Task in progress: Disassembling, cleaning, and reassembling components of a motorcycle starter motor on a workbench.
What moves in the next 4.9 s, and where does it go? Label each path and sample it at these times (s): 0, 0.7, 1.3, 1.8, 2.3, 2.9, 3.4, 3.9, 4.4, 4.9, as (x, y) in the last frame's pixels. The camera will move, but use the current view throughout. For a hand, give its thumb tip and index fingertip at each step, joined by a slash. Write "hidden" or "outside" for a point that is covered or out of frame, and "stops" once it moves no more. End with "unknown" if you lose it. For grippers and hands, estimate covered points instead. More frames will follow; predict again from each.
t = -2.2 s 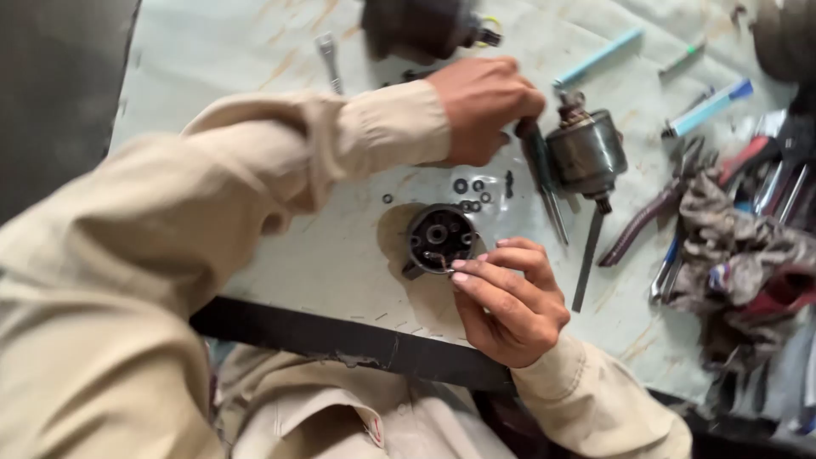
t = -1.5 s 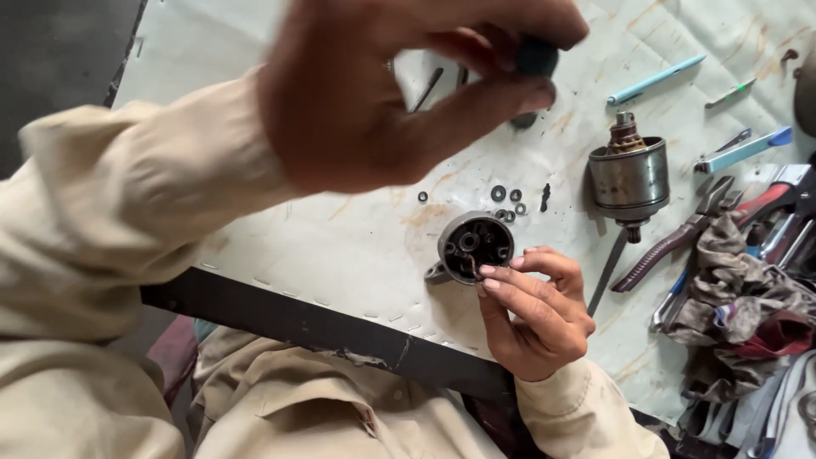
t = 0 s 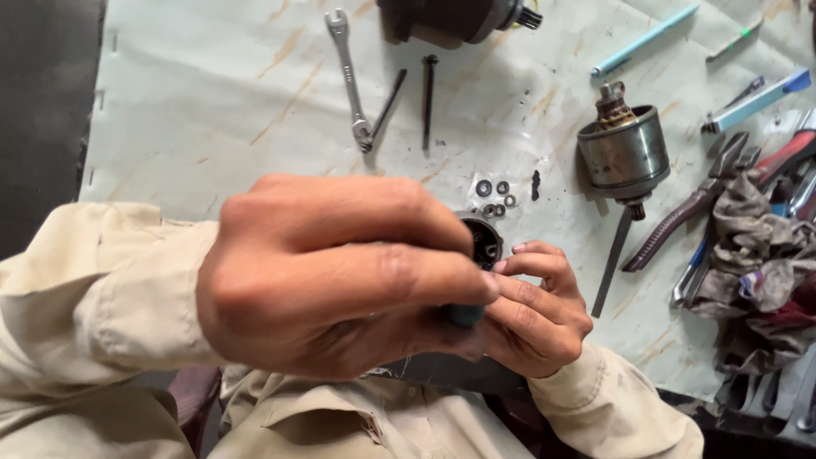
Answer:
green-handled screwdriver: (464, 312) (488, 269) (481, 265) (470, 295) hidden hidden hidden hidden hidden hidden
left hand: (485, 342)/(483, 271) (492, 326)/(506, 264) (478, 326)/(495, 271) (472, 360)/(455, 343) unknown
right hand: (470, 301)/(479, 293) (464, 295)/(469, 292) (461, 296)/(466, 292) (462, 291)/(469, 287) (460, 298)/(465, 293) stops

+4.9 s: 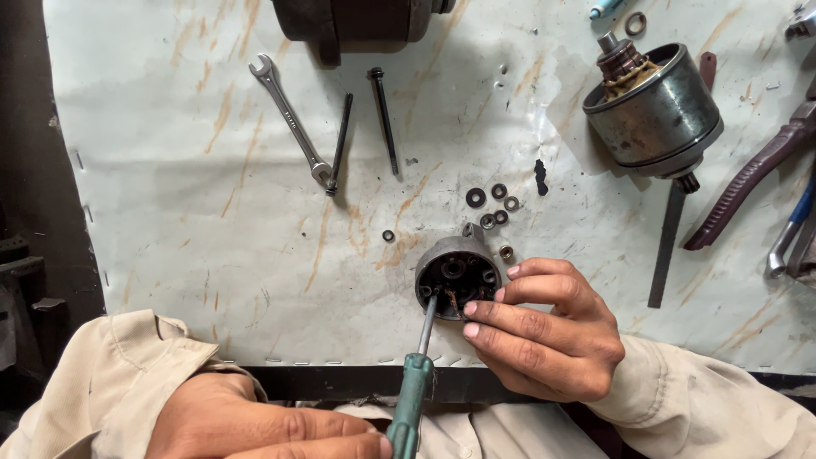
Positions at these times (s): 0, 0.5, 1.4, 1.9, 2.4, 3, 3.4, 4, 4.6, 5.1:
green-handled screwdriver: hidden (417, 375) (426, 386) (420, 400) (421, 397) (412, 389) (410, 394) (411, 379) (429, 370) (430, 371)
right hand: (475, 324)/(473, 324) (466, 325)/(457, 317) (470, 317)/(446, 295) (475, 325)/(454, 299) (478, 311)/(471, 293) (473, 307)/(490, 299) (469, 311)/(488, 306) (465, 311)/(486, 307) stops

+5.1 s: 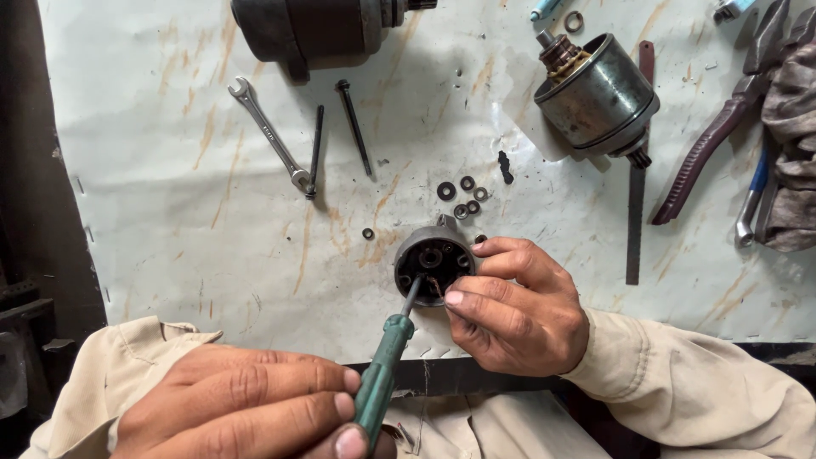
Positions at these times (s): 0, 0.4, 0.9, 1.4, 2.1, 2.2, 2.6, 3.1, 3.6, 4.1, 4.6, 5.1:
green-handled screwdriver: (393, 346) (399, 352) (410, 338) (363, 352) (332, 355) (332, 353) (334, 355) (350, 350) (354, 349) (352, 351) (365, 364) (358, 373)
left hand: (369, 415)/(349, 406) (336, 414)/(343, 405) (425, 394)/(389, 396) (380, 436)/(374, 421) (306, 433)/(301, 410) (317, 420)/(307, 404) (347, 440)/(331, 419) (381, 417)/(354, 398) (380, 427)/(352, 404) (378, 429)/(361, 409) (369, 433)/(352, 413) (333, 457)/(318, 435)
right hand: (442, 308)/(456, 295) (442, 308)/(455, 297) (444, 315)/(443, 302) (444, 314)/(442, 306) (444, 317)/(435, 306) (443, 314)/(434, 307) (441, 312)/(436, 307) (441, 313)/(438, 306) (442, 314)/(441, 305) (439, 313)/(438, 304) (439, 310)/(436, 302) (443, 310)/(442, 300)

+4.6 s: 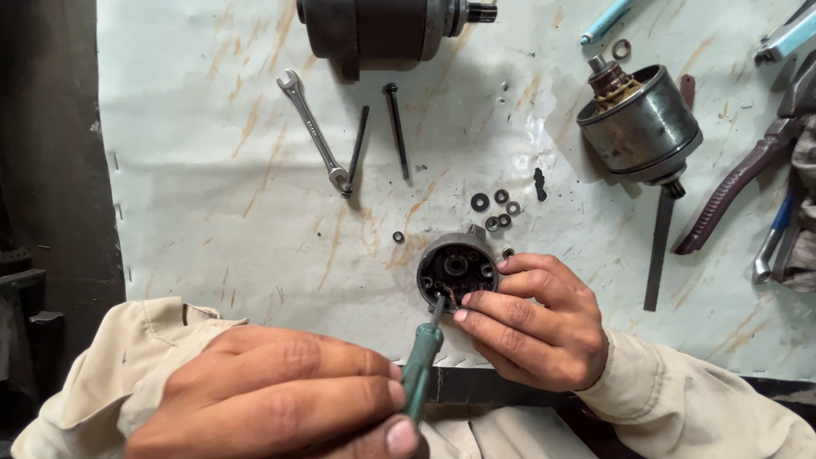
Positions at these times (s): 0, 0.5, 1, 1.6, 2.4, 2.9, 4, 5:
green-handled screwdriver: (425, 352) (416, 357) (381, 353) (395, 326) (335, 237) (347, 245) (341, 208) (341, 208)
small carbon brush with copper lead: (450, 295) (456, 295) (524, 290) (472, 335) (482, 326) (491, 267) (406, 300) (412, 273)
left hand: (418, 424)/(405, 402) (381, 446)/(373, 420) (329, 383)/(287, 379) (321, 326)/(306, 312) (268, 209)/(271, 167) (341, 235)/(330, 206) (378, 330)/(382, 319) (400, 277)/(399, 272)
right hand: (462, 320)/(463, 310) (467, 319)/(471, 308) (574, 274)/(550, 263) (491, 346)/(469, 313) (504, 337)/(491, 316) (510, 285)/(500, 258) (433, 288)/(435, 280) (424, 282)/(426, 252)

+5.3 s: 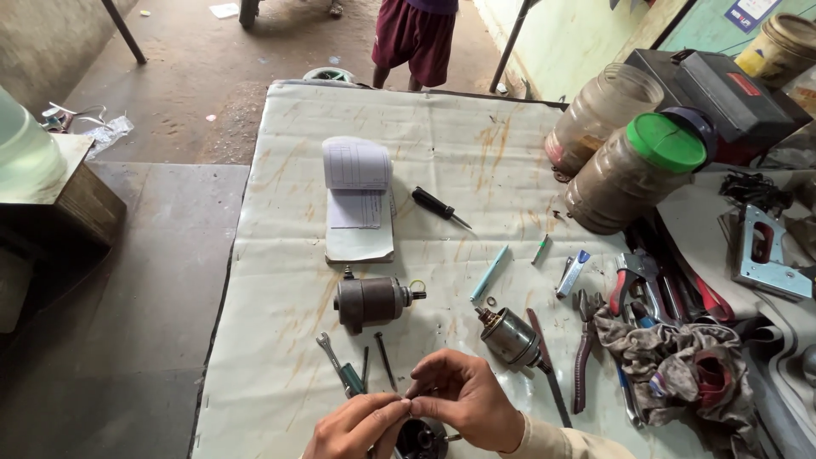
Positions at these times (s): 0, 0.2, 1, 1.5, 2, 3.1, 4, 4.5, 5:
small carbon brush with copper lead: (408, 399) (407, 401) (429, 415) (418, 413) (412, 420) hidden (446, 453) (445, 431) (427, 452)
left hand: (403, 416)/(404, 403) (400, 418)/(401, 406) (426, 442)/(421, 422) (411, 431)/(409, 417) (411, 429)/(397, 410) (412, 431)/(415, 413) outside outside/(422, 423) outside/(409, 416)
right hand: (416, 403)/(415, 377) (416, 404)/(413, 378) (436, 417)/(425, 388) (427, 420)/(412, 397) (429, 423)/(418, 413) (443, 444)/(426, 431) (456, 456)/(450, 444) (458, 431)/(458, 414) (440, 454)/(446, 435)

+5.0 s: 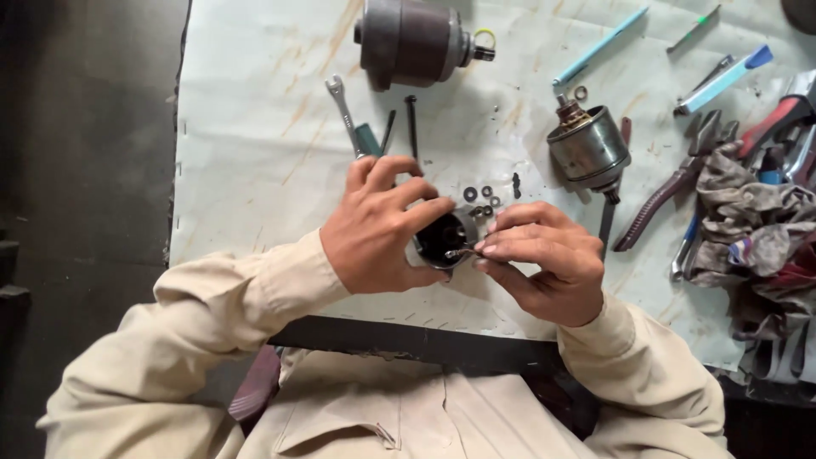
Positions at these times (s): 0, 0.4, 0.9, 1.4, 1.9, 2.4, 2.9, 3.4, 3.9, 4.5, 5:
green-handled screwdriver: (369, 144) (369, 144) (369, 144) (357, 174) (319, 137) (331, 207) (433, 243) (451, 242) (452, 246) (465, 271) (440, 249)
round metal starter motor end cap: (445, 238) (452, 241) (455, 249) (455, 249) (455, 249) (455, 249) (455, 249) (455, 249) (457, 255) stops
small carbon brush with copper lead: (459, 252) (445, 247) (447, 241) (445, 244) (443, 246) (447, 249) (453, 249) stops
left hand: (436, 272)/(446, 201) (426, 271)/(463, 196) (414, 246)/(441, 171) (377, 140)/(327, 162) (362, 137)/(348, 133) (402, 243)/(377, 215) (432, 270)/(414, 246) (434, 266)/(419, 244) (435, 268)/(422, 247) (436, 269)/(424, 257) (413, 255)/(393, 237)
right hand: (474, 257)/(490, 245) (462, 251)/(465, 233) (461, 243)/(468, 224) (458, 246)/(461, 230) (456, 250)/(457, 234) (459, 253)/(459, 238) (462, 256)/(463, 242) (464, 260)/(465, 242) stops

